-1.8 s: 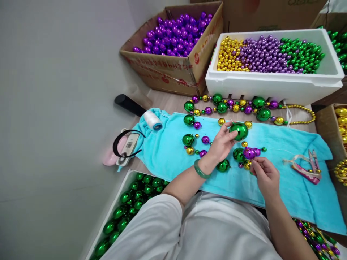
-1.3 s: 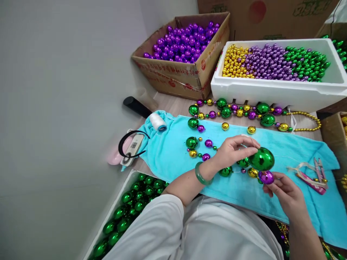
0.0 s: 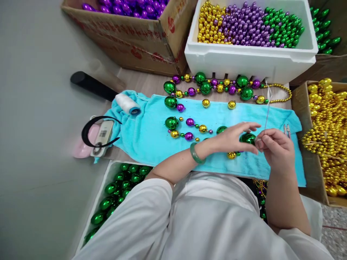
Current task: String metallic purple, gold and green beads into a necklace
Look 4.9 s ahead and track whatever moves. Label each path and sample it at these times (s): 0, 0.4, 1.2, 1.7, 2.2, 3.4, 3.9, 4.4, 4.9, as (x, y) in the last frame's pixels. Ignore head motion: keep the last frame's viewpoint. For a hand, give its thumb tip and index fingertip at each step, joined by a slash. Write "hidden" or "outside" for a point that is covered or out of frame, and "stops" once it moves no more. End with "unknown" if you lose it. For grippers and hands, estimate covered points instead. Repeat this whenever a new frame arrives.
long beading needle: (268, 113) (272, 116) (278, 121) (253, 116) (255, 114) (233, 117) (244, 115) (241, 117) (239, 118)
large green bead: (248, 140) (271, 144) (220, 147) stops
medium purple bead: (242, 149) (245, 153) (201, 142) stops
small gold bead: hidden (255, 149) (209, 144) stops
small lilac bead: hidden hidden hidden hidden hidden (225, 89) (247, 130) (246, 131) (243, 131)
medium gold bead: (232, 105) (232, 105) (232, 105) (232, 105) (232, 105) (232, 105) (236, 105) (235, 94) (234, 92)
partly strung bead necklace: (175, 134) (175, 135) (152, 125) stops
left hand: (259, 151)/(262, 126) (231, 163)/(238, 147) (197, 126)/(194, 118) (223, 29)/(224, 32) (231, 28)/(235, 28) (225, 89)/(228, 83) (237, 111)/(239, 103) (232, 89)/(239, 92) (231, 88)/(236, 90)
right hand: (263, 137)/(259, 137) outside/(344, 139) (269, 139)/(267, 139) (250, 134)/(248, 131) (254, 133)/(251, 130) (242, 137)/(238, 136) (248, 135)/(246, 134) (247, 135)/(244, 136) (245, 136)/(241, 136)

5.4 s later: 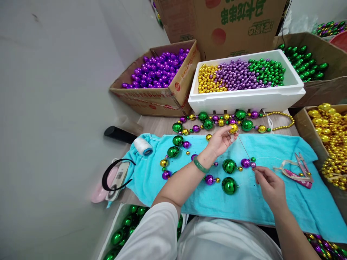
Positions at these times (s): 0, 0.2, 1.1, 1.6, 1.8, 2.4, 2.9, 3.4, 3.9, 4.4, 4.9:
long beading needle: (245, 151) (245, 151) (255, 151) (254, 152) (252, 150) (268, 148) (235, 157) (223, 162) (222, 163) (226, 165) (237, 153)
small lilac bead: (253, 165) (254, 165) (260, 162) (258, 162) (259, 162) (272, 160) (245, 173) (235, 179) (235, 179) (235, 177) (246, 172)
medium gold bead: (234, 129) (234, 128) (251, 138) (254, 154) (253, 155) (266, 153) (240, 164) (230, 169) (230, 170) (230, 169) (244, 162)
small green bead: hidden hidden hidden hidden hidden (289, 83) (223, 140) (204, 148) (202, 147) (223, 160) (237, 153)
medium purple bead: (187, 144) (187, 144) (187, 144) (187, 144) (187, 144) (187, 144) (187, 144) (187, 144) (187, 144) (187, 144) (196, 143)
left hand: (231, 128)/(235, 128) (232, 128)/(235, 128) (255, 143)/(249, 133) (262, 84)/(263, 85) (272, 75)/(272, 76) (291, 81)/(293, 80) (221, 140)/(224, 135) (202, 148)/(203, 142) (202, 151)/(201, 139) (217, 165)/(219, 145) (189, 147)/(192, 145)
right hand: (255, 172)/(252, 170) (256, 172)/(252, 170) (262, 168)/(259, 167) (262, 168)/(258, 167) (262, 167)/(257, 168) (275, 166)/(270, 164) (249, 181)/(245, 179) (238, 187)/(235, 184) (238, 187)/(236, 185) (238, 185)/(236, 183) (247, 179)/(246, 178)

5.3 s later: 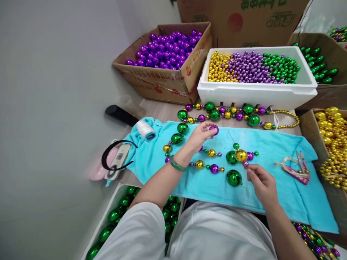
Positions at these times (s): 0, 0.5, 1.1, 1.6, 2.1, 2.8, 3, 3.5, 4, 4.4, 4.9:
long beading needle: (237, 148) (235, 151) (237, 151) (236, 151) (239, 150) (254, 157) (258, 148) (261, 143) (274, 137) (289, 136) (284, 150)
small lilac bead: (245, 164) (244, 166) (246, 167) (245, 167) (248, 166) (255, 173) (255, 173) (253, 174) stops
medium gold bead: (241, 155) (240, 157) (241, 158) (240, 158) (242, 157) (252, 164) (252, 164) (267, 179) stops
small green bead: (236, 146) (234, 149) (235, 150) (234, 150) (237, 148) (251, 157) (252, 159) (255, 157) stops
medium purple bead: (214, 130) (221, 130) (221, 130) (224, 133) (231, 137) (248, 149) (252, 153) (256, 163) stops
left hand: (216, 130)/(214, 126) (217, 127)/(221, 128) (223, 131)/(220, 124) (226, 133)/(224, 126) (234, 140)/(231, 130) (255, 141)/(254, 140) (264, 140)/(262, 140) (270, 126)/(267, 126) (259, 137)/(262, 136) (265, 148)/(268, 147) (257, 151)/(258, 150)
right hand: (248, 170)/(245, 169) (247, 173)/(244, 172) (249, 175)/(246, 174) (249, 174)/(246, 173) (252, 173)/(248, 172) (257, 175)/(256, 169) (269, 168)/(267, 162) (263, 159)/(258, 159) (274, 152)/(274, 153) (286, 154)/(286, 154) (293, 178)/(284, 173)

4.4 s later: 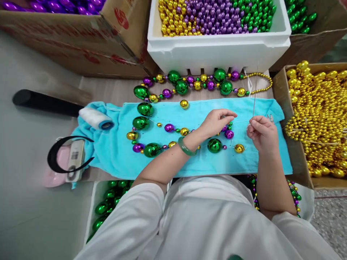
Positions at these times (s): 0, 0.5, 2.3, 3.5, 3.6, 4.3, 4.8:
long beading needle: (254, 103) (252, 119) hidden hidden hidden (228, 148) (225, 150)
left hand: (233, 119)/(237, 118) (225, 124)/(227, 123) (207, 153)/(206, 148) (237, 172)/(243, 170) (232, 168)/(238, 167) (218, 150)/(224, 145) (221, 155)/(226, 149)
right hand: (251, 122)/(252, 122) (260, 142)/(252, 140) (316, 144)/(316, 145) (242, 167)/(239, 157) (234, 170)/(229, 161) (240, 152)/(239, 151) (236, 149)/(236, 150)

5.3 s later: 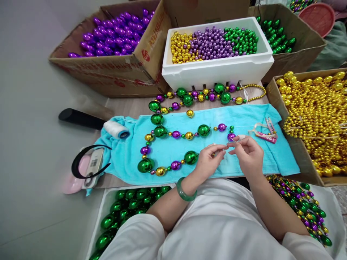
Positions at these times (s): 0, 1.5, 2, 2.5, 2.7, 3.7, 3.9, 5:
long beading needle: (228, 147) (219, 155) (208, 145) (217, 141) (223, 144) (226, 145) (227, 145) hidden
medium gold bead: hidden (210, 164) (209, 175) (224, 154) stops
left hand: (226, 152)/(228, 148) (221, 149)/(224, 145) (211, 140)/(212, 136) (218, 143)/(221, 141) (222, 146)/(226, 144) (225, 149)/(228, 147) (225, 149)/(229, 148) (222, 152)/(223, 154)

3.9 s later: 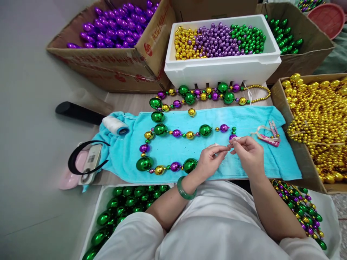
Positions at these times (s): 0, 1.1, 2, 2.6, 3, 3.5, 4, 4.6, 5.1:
long beading needle: (229, 147) hidden (238, 134) (256, 128) (234, 137) (231, 138) (232, 137) (234, 136) (246, 129)
small green bead: (234, 133) (234, 133) (234, 133) (227, 123) (221, 116) (221, 117) (220, 117) (229, 123) (248, 144)
left hand: (227, 151)/(231, 150) (224, 154)/(224, 155) (234, 160)/(234, 161) (232, 135)/(233, 136) (221, 117)/(224, 114) (220, 117)/(223, 113) (220, 116)/(224, 112) (227, 120)/(228, 109) (237, 144)/(239, 139)

